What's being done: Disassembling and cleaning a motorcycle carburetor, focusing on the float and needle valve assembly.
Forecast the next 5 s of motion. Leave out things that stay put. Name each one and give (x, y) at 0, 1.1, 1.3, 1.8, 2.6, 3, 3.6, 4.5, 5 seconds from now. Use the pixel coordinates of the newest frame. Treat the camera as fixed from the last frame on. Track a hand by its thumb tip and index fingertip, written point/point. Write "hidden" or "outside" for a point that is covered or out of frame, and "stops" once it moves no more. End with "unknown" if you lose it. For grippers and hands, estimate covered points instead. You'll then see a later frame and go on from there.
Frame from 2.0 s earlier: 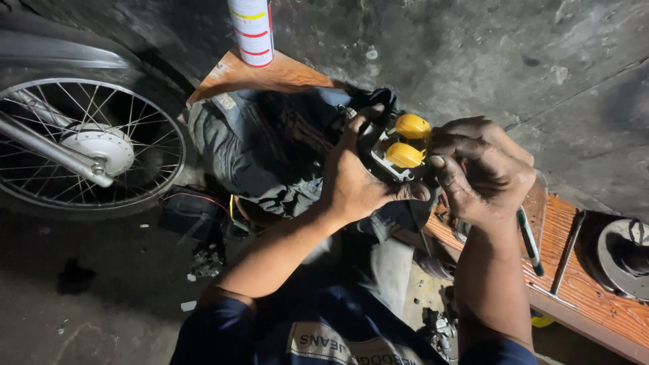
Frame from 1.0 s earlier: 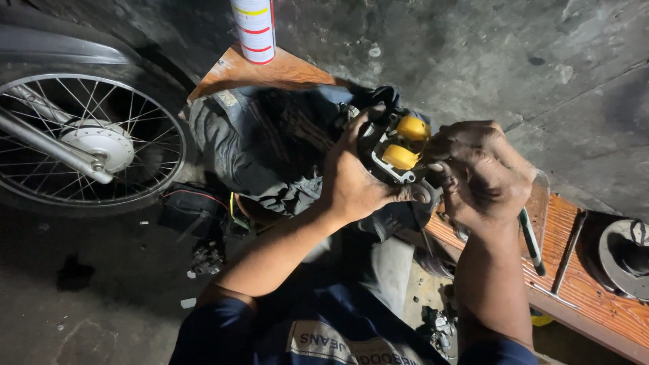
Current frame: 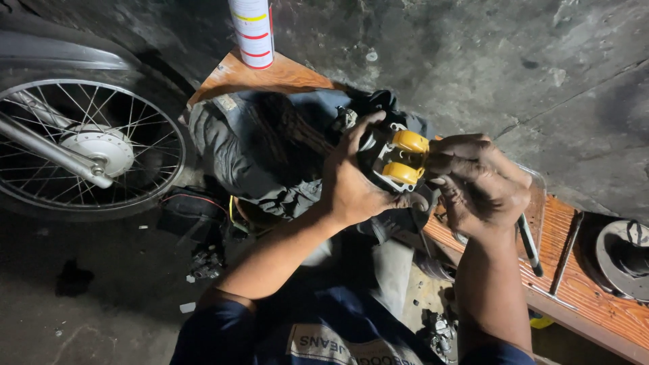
metal carburetor body: (390, 162) (399, 160) (400, 160) (403, 162) (405, 159) (410, 164) (427, 175) (514, 222) (508, 221)
yellow twin carburetor float: (407, 158) (410, 156) (411, 158) (411, 160) (415, 164) (417, 167) (429, 178) (515, 217) (508, 217)
left hand: (422, 201)/(375, 113) (423, 207)/(390, 115) (424, 208)/(390, 115) (423, 212)/(396, 115) (426, 187)/(394, 120) (421, 188)/(395, 125) (437, 206)/(420, 141) (505, 245)/(512, 187) (517, 251)/(510, 187)
right hand: (437, 179)/(433, 165) (433, 175)/(438, 173) (437, 177)/(439, 167) (442, 189)/(445, 173) (443, 180)/(446, 186) (436, 182)/(444, 184) (460, 195)/(464, 199) (530, 255)/(533, 242) (533, 257)/(530, 234)

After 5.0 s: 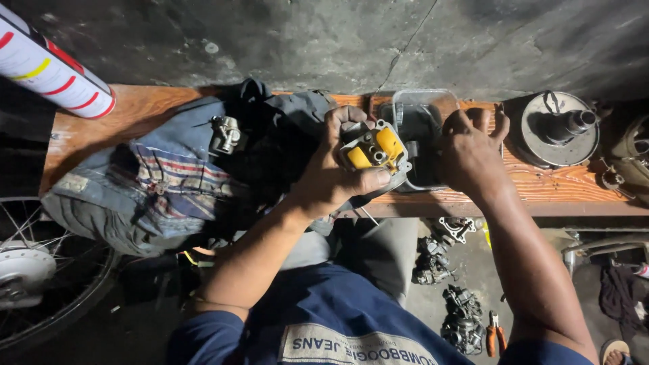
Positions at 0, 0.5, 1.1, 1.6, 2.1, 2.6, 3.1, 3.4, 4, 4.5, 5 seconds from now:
metal carburetor body: (376, 154) (360, 156) (345, 159) (301, 150) (235, 162) (248, 163) (270, 164) stops
yellow twin carburetor float: (374, 150) (357, 152) (343, 156) (291, 142) (221, 156) (236, 158) (262, 158) stops
thin metal float pin: hidden hidden hidden (432, 149) hidden hidden hidden (316, 166) (316, 166) (316, 166) hidden
left hand: (391, 181)/(368, 118) (372, 180)/(349, 119) (357, 182)/(333, 124) (303, 165)/(280, 111) (238, 177)/(214, 130) (251, 177)/(228, 133) (277, 174)/(253, 137) stops
right hand: (448, 158)/(438, 138) (447, 149)/(428, 121) (444, 155)/(440, 131) (428, 155)/(436, 143) (349, 161)/(351, 165) (324, 186)/(318, 165) (312, 185)/(316, 160) (328, 187)/(342, 158) (324, 168)/(329, 159) (347, 168)/(348, 168) (324, 178)/(323, 165)

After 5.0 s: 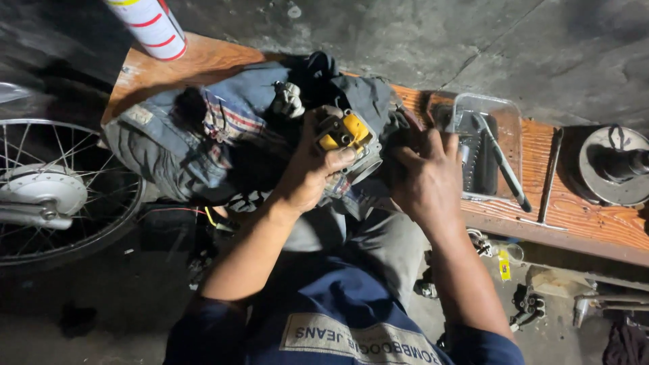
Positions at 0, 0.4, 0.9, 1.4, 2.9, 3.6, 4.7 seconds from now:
metal carburetor body: (350, 143) (350, 141) (341, 144) (340, 145) (342, 153) (339, 149) (352, 161)
yellow twin carburetor float: (343, 134) (343, 133) (333, 136) (333, 137) (340, 152) (339, 153) (352, 161)
thin metal float pin: hidden hidden hidden (415, 158) (371, 178) (364, 174) hidden
left hand: (357, 152)/(340, 113) (358, 151)/(340, 111) (344, 159)/(331, 112) (345, 161)/(332, 116) (352, 180)/(332, 114) (353, 179)/(318, 113) (357, 187)/(346, 120)
right hand: (390, 168)/(393, 154) (398, 158)/(402, 149) (405, 162)/(421, 143) (420, 164)/(420, 143) (373, 183)/(382, 177) (369, 182)/(377, 178) (379, 175)/(381, 172)

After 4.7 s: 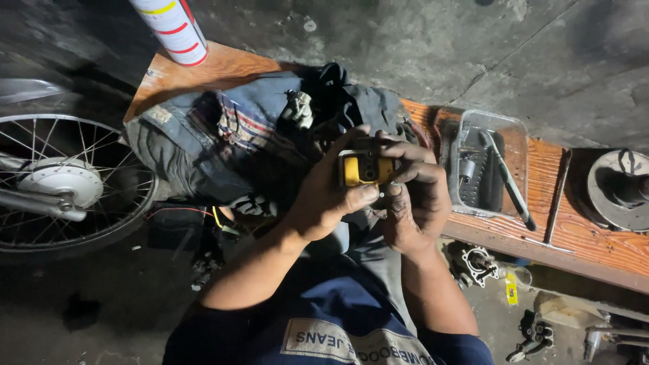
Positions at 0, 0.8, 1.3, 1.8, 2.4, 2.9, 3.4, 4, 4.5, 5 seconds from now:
metal carburetor body: (367, 170) (364, 169) (364, 167) (361, 164) (365, 164) (365, 164) (365, 164) (372, 167) (378, 163) (377, 160)
yellow twin carburetor float: (367, 170) (364, 166) (364, 159) (360, 156) (363, 159) (363, 161) (365, 164) (372, 168) (378, 164) (378, 160)
thin metal float pin: hidden hidden (389, 187) (378, 191) (384, 192) (384, 189) (384, 190) (394, 189) (403, 188) (403, 184)
left hand: (371, 196)/(363, 131) (363, 191)/(366, 123) (362, 185)/(370, 123) (355, 178)/(366, 120) (359, 182)/(371, 127) (361, 186)/(371, 126) (367, 191)/(366, 124) (369, 191)/(364, 121) (378, 187)/(368, 119) (384, 183)/(376, 123)
right hand: (393, 184)/(395, 181) (399, 189)/(404, 184) (393, 192)/(398, 188) (387, 192)/(390, 190) (394, 194)/(396, 193) (390, 192)/(398, 202) (402, 186)/(400, 198) (420, 179)/(407, 193) (413, 188)/(418, 189) (415, 182)/(416, 183)

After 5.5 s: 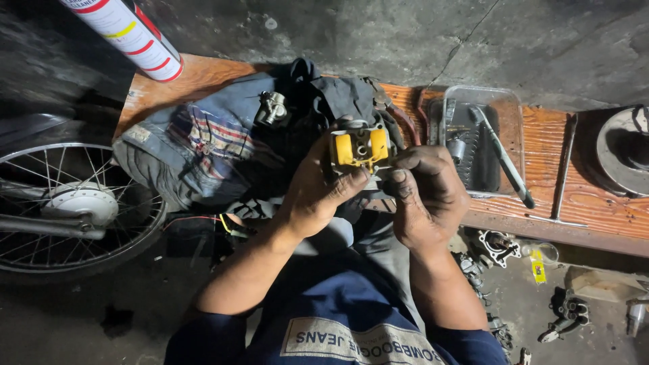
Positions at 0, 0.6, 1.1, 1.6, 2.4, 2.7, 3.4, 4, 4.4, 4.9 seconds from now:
metal carburetor body: (359, 152) (361, 150) (359, 152) (360, 153) (365, 152) (366, 152) (377, 146) stops
yellow twin carburetor float: (361, 147) (365, 149) (363, 151) (363, 153) (366, 151) (367, 150) (384, 149) stops
left hand: (375, 177)/(364, 126) (388, 187)/(344, 109) (367, 173)/(351, 113) (372, 170)/(352, 116) (370, 159)/(354, 113) (371, 156)/(352, 109) (392, 185)/(348, 108) (395, 182)/(338, 112) stops
right hand: (397, 167)/(397, 166) (399, 170)/(400, 168) (395, 171)/(398, 169) (392, 173)/(391, 171) (385, 176)/(390, 170) (387, 176)/(392, 168) (409, 171)/(415, 160) (414, 167)/(409, 157) stops

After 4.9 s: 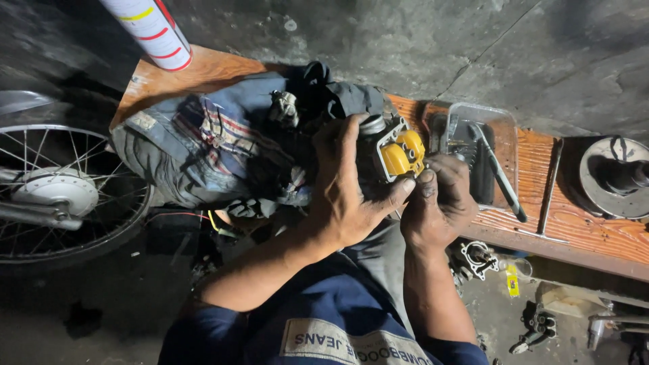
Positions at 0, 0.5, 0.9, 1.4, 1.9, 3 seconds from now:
metal carburetor body: (390, 150) (391, 150) (391, 147) (387, 145) (388, 153) (318, 147)
yellow twin carburetor float: (403, 153) (403, 152) (402, 148) (390, 133) (391, 150) (324, 152)
left hand: (408, 186)/(360, 115) (408, 186)/(360, 116) (406, 183)/(362, 113) (401, 168)/(372, 115) (387, 184)/(375, 111) (324, 184)/(301, 112)
right hand: (424, 173)/(420, 167) (424, 174)/(421, 166) (423, 173)/(421, 164) (420, 168)/(420, 153) (437, 172)/(429, 137) (385, 155)/(402, 120)

